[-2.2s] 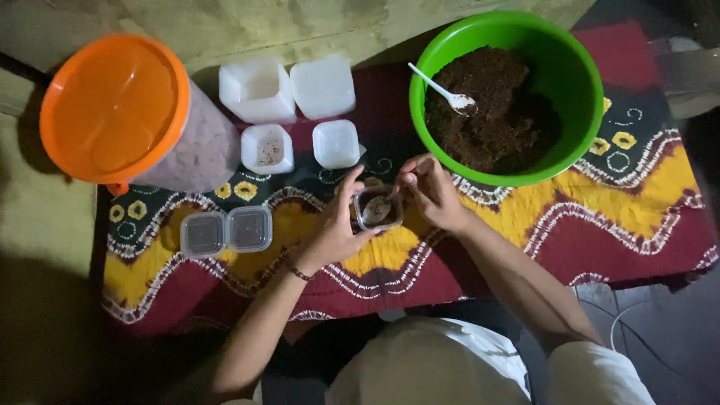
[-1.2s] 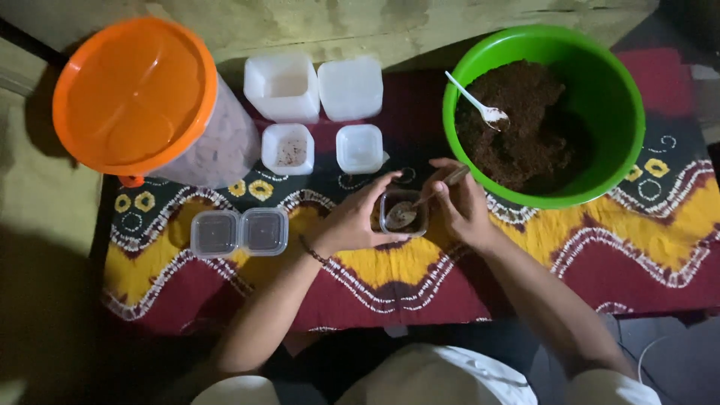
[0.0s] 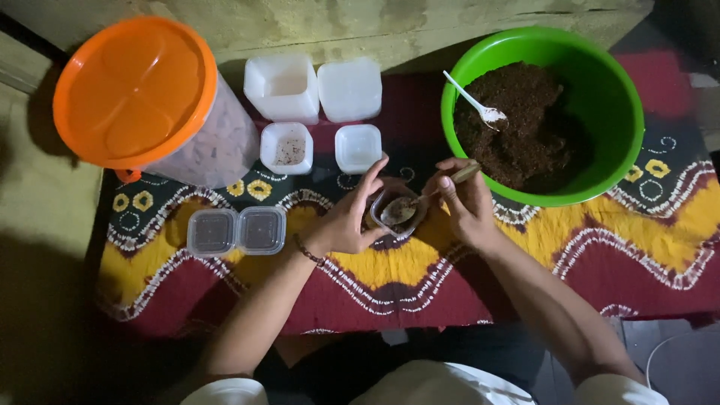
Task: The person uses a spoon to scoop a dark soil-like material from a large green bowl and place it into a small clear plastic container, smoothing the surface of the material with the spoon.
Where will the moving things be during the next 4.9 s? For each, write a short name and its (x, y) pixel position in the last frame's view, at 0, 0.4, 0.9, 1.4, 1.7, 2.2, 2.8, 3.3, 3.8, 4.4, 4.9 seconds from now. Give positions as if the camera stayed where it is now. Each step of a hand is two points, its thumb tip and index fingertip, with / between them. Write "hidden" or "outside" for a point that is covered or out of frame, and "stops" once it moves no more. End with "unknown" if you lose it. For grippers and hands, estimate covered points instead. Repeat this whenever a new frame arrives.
small clear plastic container of soil: (397, 210) (397, 210) (399, 209) (399, 210) (394, 198) (398, 201) (392, 195) (391, 188) (394, 191) stops
metal spoon: (425, 196) (422, 197) (423, 196) (423, 199) (438, 195) (437, 197) (430, 197) (465, 185) (536, 153) hidden hidden
left hand: (387, 231)/(387, 158) (413, 235)/(391, 153) (403, 238)/(393, 164) (399, 237)/(391, 157) (403, 223)/(378, 161) (400, 225)/(386, 177) (400, 220)/(377, 172) (394, 215)/(374, 168) (402, 217)/(377, 170) (403, 223)/(384, 172) (402, 223)/(385, 172)
right hand: (443, 179)/(439, 164) (429, 184)/(428, 173) (434, 184)/(443, 188) (427, 187)/(437, 189) (461, 187)/(460, 181) (451, 191)/(453, 186) (438, 200)/(445, 200) (508, 190)/(495, 188) (539, 156)/(528, 154) (623, 79)/(616, 85) (569, 76)/(546, 75)

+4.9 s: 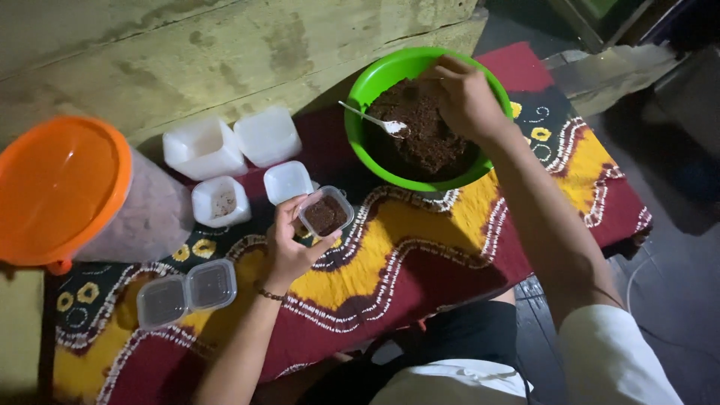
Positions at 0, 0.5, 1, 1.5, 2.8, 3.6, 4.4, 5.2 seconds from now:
small clear plastic container of soil: (325, 214) (328, 212) (327, 211) (316, 206) (302, 110) (339, 218) (336, 223) (350, 208)
left hand: (338, 238)/(309, 197) (340, 238)/(312, 196) (339, 234)/(310, 196) (335, 234)/(289, 181) (304, 146)/(250, 84) (280, 282)/(264, 203) (307, 296)/(293, 204) (325, 261)/(330, 203)
right hand: (433, 81)/(416, 85) (416, 92)/(407, 98) (429, 103)/(434, 55) (337, 233)/(331, 146) (315, 152)/(304, 64) (352, 247)/(348, 179) (344, 253)/(342, 188) (356, 240)/(361, 173)

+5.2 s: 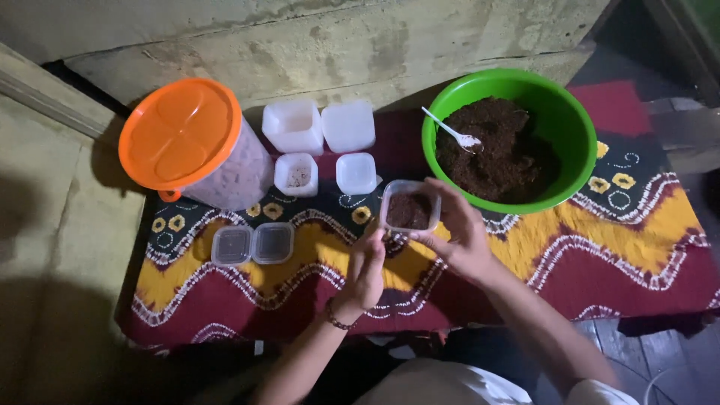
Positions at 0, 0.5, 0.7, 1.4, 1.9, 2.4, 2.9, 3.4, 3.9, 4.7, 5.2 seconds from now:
small clear plastic container of soil: (409, 208) (405, 210) (398, 221) (396, 233) (400, 228) (401, 227) (404, 223) (405, 228) (406, 236) (399, 228) (397, 223)
left hand: (379, 248)/(393, 199) (378, 239)/(378, 212) (366, 235)/(381, 217) (350, 232)/(385, 220) (346, 237)/(374, 244) (341, 228)/(380, 217) (343, 229)/(382, 220) (392, 251)/(382, 210) (410, 266)/(398, 207) (406, 252)/(387, 200) (398, 245)/(383, 195)
right hand: (407, 237)/(428, 179) (404, 242)/(426, 180) (397, 252)/(415, 190) (389, 267)/(399, 194) (395, 259)/(408, 185) (395, 258)/(412, 185) (395, 254)/(414, 182) (402, 259)/(413, 178) (412, 272)/(417, 173) (403, 260)/(440, 185) (425, 262)/(432, 187)

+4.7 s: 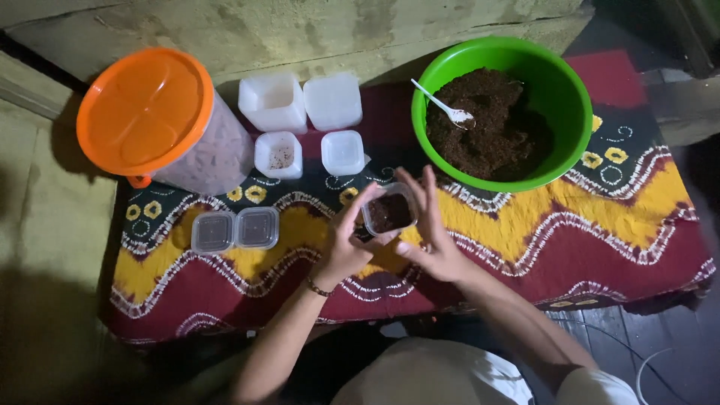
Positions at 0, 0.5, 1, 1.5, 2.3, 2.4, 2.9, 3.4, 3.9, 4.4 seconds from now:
small clear plastic container of soil: (389, 210) (388, 205) (385, 202) (385, 205) (403, 182) (401, 183) (383, 204) (382, 211) stops
left hand: (397, 235)/(376, 182) (388, 228)/(373, 176) (383, 225)/(366, 173) (387, 225)/(371, 171) (318, 208)/(307, 169) (294, 202)/(289, 163) (315, 202)/(311, 152) (302, 205)/(298, 151) (303, 206)/(300, 151) (308, 206)/(309, 148)
right hand: (394, 244)/(433, 164) (418, 248)/(425, 167) (432, 236)/(427, 159) (414, 213)/(405, 160) (422, 182)/(416, 155) (420, 183)/(413, 157) (399, 204)/(392, 182) (401, 205)/(392, 188) stops

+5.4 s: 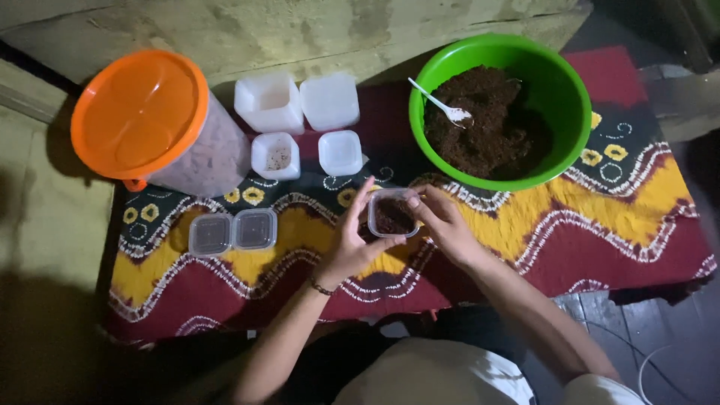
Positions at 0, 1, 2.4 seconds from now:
left hand: (403, 244)/(368, 177) (395, 242)/(374, 195) (424, 81)/(415, 82)
right hand: (412, 198)/(405, 193) (492, 146)/(499, 125) (516, 104)/(514, 99)

